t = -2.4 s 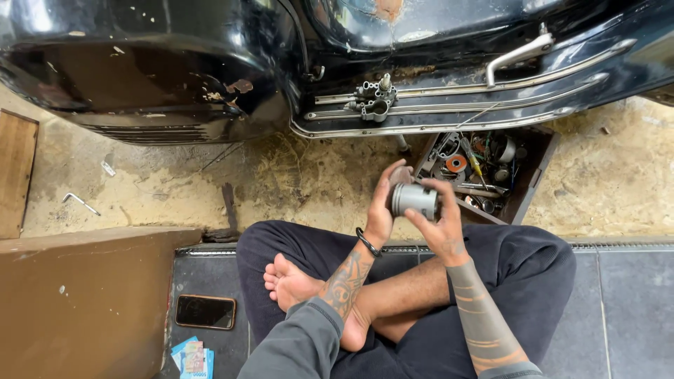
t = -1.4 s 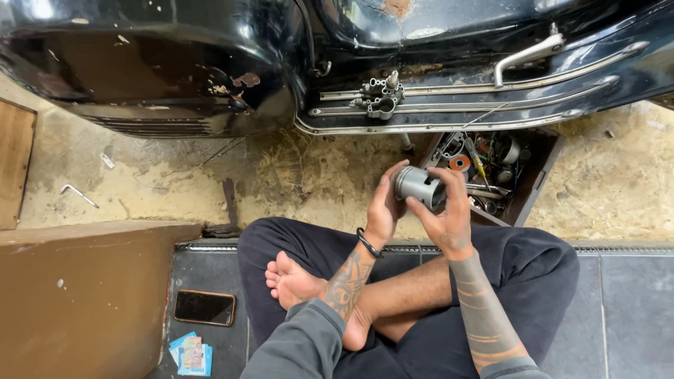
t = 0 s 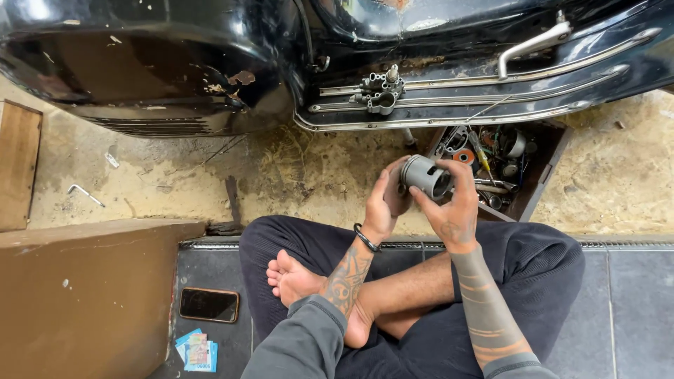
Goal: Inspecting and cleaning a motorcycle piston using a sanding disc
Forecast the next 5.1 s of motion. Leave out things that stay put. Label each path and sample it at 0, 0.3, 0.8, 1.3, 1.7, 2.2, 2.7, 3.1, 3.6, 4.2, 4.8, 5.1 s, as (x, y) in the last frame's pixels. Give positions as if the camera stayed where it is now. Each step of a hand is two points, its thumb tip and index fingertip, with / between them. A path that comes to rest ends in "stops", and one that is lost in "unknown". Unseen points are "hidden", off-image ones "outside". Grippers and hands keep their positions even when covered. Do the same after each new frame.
silver motorcycle piston: (427, 178) (422, 191) (413, 200) (421, 196) (403, 191) (418, 176) (418, 172) (426, 176) (421, 180) (422, 173) (427, 170) (422, 185)
brown sanding disc: (397, 189) (400, 181) (397, 181) (400, 191) (388, 198) (385, 179) (392, 150) (406, 146) (405, 153) (403, 156) (404, 159) (405, 161)
left hand: (386, 170)/(409, 154) (386, 172)/(405, 155) (378, 171)/(407, 157) (390, 171)/(421, 170) (380, 169)/(410, 167) (373, 167)/(396, 149) (384, 157)/(395, 126) (398, 156)/(412, 125) (393, 159)/(409, 135) (394, 160)/(411, 138) (397, 160)/(412, 138) (391, 161)/(408, 141)
right hand: (414, 186)/(439, 160) (408, 196)/(426, 165) (401, 213)/(417, 179) (406, 203)/(416, 167) (395, 207)/(400, 174) (409, 186)/(432, 157) (418, 176)/(428, 153) (430, 171)/(430, 156) (415, 189)/(423, 162) (415, 184)/(430, 156) (416, 179)/(432, 156) (414, 201)/(419, 169)

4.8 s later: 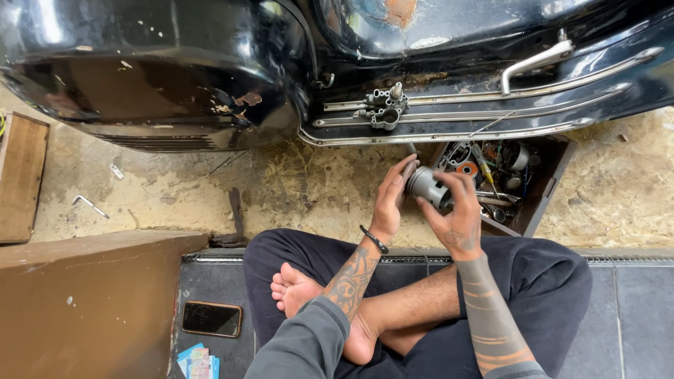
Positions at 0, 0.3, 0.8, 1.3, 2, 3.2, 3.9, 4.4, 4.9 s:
silver motorcycle piston: (431, 187) (426, 202) (430, 193) (432, 185) (434, 188) (422, 195) (434, 206) (429, 195) (425, 199)
brown sanding disc: (408, 177) (408, 178) (416, 171) (411, 177) (408, 180) (404, 180) (417, 186) (406, 192) (403, 200)
left hand: (400, 178)/(415, 156) (394, 178)/(411, 158) (408, 177)/(422, 154) (398, 177)/(418, 157) (397, 177)/(414, 155) (393, 177)/(414, 159) (417, 194)/(431, 163) (403, 172)/(419, 166) (402, 176)/(426, 172)
right hand: (420, 197)/(435, 173) (417, 218)/(423, 186) (420, 203)/(437, 180) (422, 196)/(442, 173) (424, 197)/(440, 172) (417, 210)/(420, 192) (442, 194)/(432, 197) (420, 206)/(432, 178) (415, 211)/(431, 182)

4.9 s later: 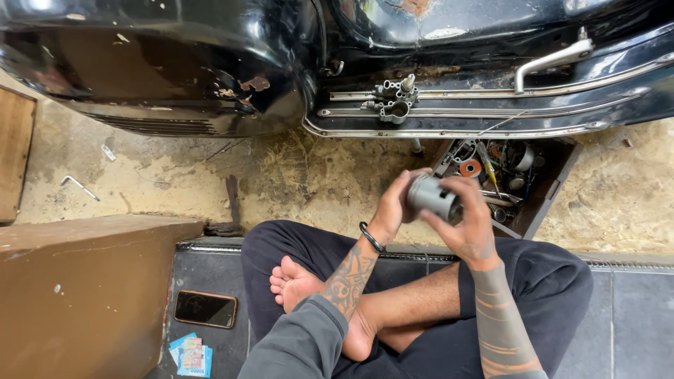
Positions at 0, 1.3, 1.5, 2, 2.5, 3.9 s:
silver motorcycle piston: (434, 198) (427, 212) (439, 187) (431, 198) (423, 211) (445, 229)
brown sanding disc: (410, 197) (406, 187) (409, 192) (409, 192) (406, 186) (405, 178)
left hand: (411, 172)/(435, 170) (394, 170)/(418, 159) (407, 172)/(430, 163) (407, 175)/(430, 165) (395, 173)/(417, 159) (395, 165)/(411, 149)
right hand: (423, 210)/(441, 180) (416, 228)/(426, 195) (425, 201)/(450, 172) (420, 213)/(435, 184) (415, 227)/(423, 195) (472, 211)/(418, 207)

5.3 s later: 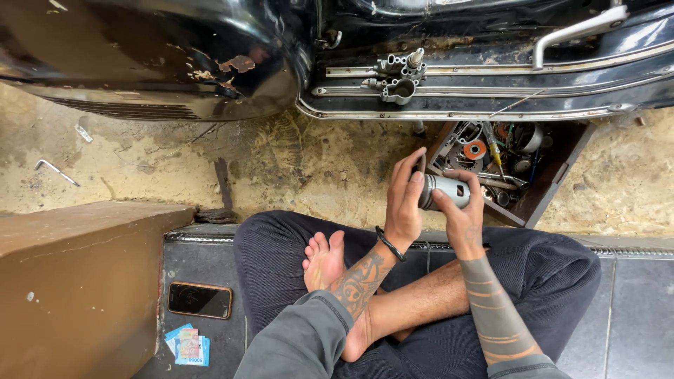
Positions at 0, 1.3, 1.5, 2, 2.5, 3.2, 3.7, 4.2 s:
silver motorcycle piston: (444, 194) (426, 222) (431, 217) (420, 238) (413, 253) (419, 244) (430, 233) (443, 231)
brown sanding disc: (420, 168) (402, 194) (400, 213) (393, 212) (392, 216) (399, 210) (407, 218) (413, 227)
left hand: (415, 172)/(422, 146) (396, 181)/(415, 172) (396, 195)/(418, 189) (388, 194)/(409, 191) (385, 200)/(406, 198) (393, 194)/(411, 188) (409, 205)/(420, 198) (414, 214)/(428, 205)
right hand: (434, 195)/(446, 177) (412, 228)/(427, 207) (418, 225)/(433, 203) (407, 248)/(428, 220) (398, 264)/(415, 237) (403, 254)/(422, 229) (421, 246)/(440, 217) (430, 237)/(454, 214)

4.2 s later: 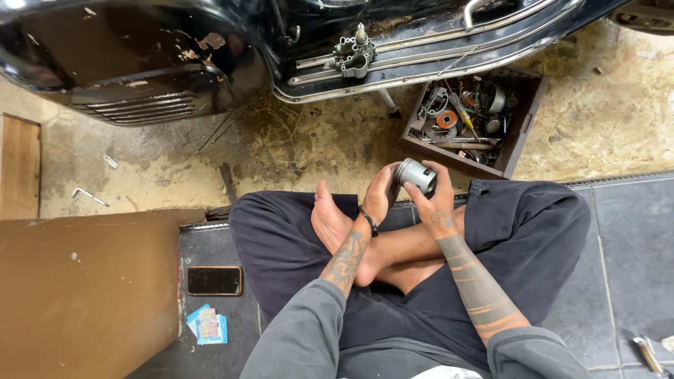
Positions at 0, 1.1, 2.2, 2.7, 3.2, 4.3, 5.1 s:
silver motorcycle piston: (417, 177) (418, 176) (414, 180) (412, 181) (403, 192) (405, 200) (406, 184)
left hand: (392, 169)/(404, 161) (392, 169)/(404, 161) (388, 169)/(399, 156) (387, 168)/(402, 156) (379, 165)/(391, 149) (384, 166)/(399, 153) (380, 166)/(397, 152)
right hand: (406, 183)/(425, 161) (408, 188)/(424, 167) (404, 186)/(420, 165) (401, 189)/(416, 167) (392, 202)/(404, 177) (392, 210)/(399, 183) (395, 194)/(411, 172)

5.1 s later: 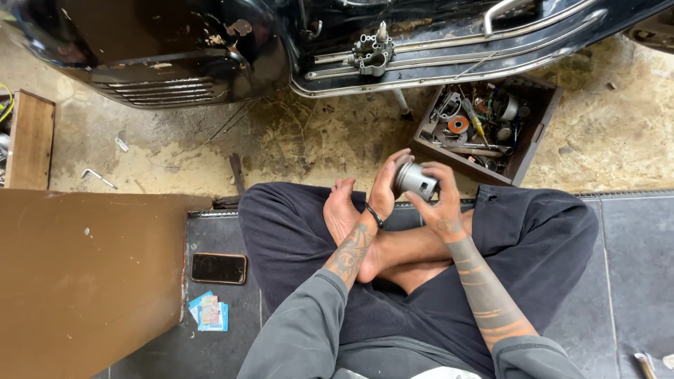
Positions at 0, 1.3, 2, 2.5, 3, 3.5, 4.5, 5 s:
silver motorcycle piston: (417, 182) (434, 174) (426, 178) (418, 184) (421, 182) (424, 179) (415, 189) (422, 182)
right hand: (406, 192)/(423, 170) (428, 172)/(447, 157) (416, 184)/(433, 162) (410, 190)/(422, 168) (410, 187)/(429, 166) (415, 187)/(431, 167) (404, 199)/(415, 175) (413, 187)/(425, 168)

